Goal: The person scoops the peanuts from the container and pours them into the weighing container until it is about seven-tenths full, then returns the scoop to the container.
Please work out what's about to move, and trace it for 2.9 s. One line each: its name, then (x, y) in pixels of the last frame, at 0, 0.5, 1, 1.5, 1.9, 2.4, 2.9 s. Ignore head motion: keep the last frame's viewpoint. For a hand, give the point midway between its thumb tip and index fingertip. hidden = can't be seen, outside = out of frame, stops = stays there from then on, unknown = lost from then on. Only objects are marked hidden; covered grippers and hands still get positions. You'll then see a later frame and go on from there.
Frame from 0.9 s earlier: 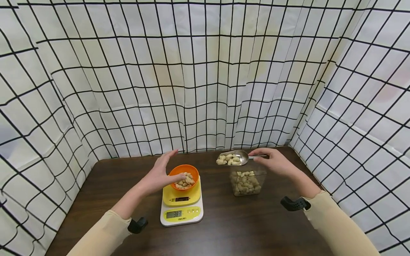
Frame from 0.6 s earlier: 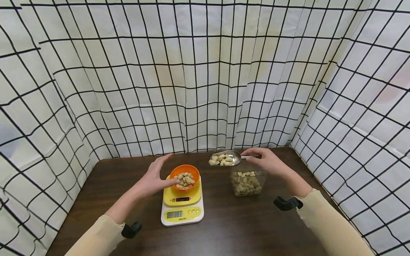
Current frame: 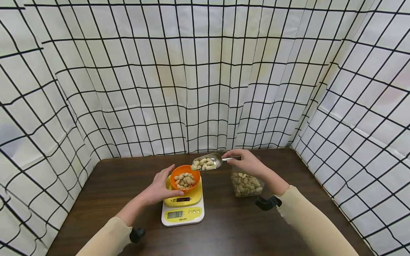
metal scoop: (211, 161) (202, 164) (202, 165) (202, 162) (204, 162) (218, 157) (253, 156)
scoopful of peanuts: (203, 164) (195, 169) (196, 170) (186, 176) hidden hidden hidden
right hand: (217, 159) (208, 162) (206, 159) (208, 157) (210, 156) (225, 153) (260, 151)

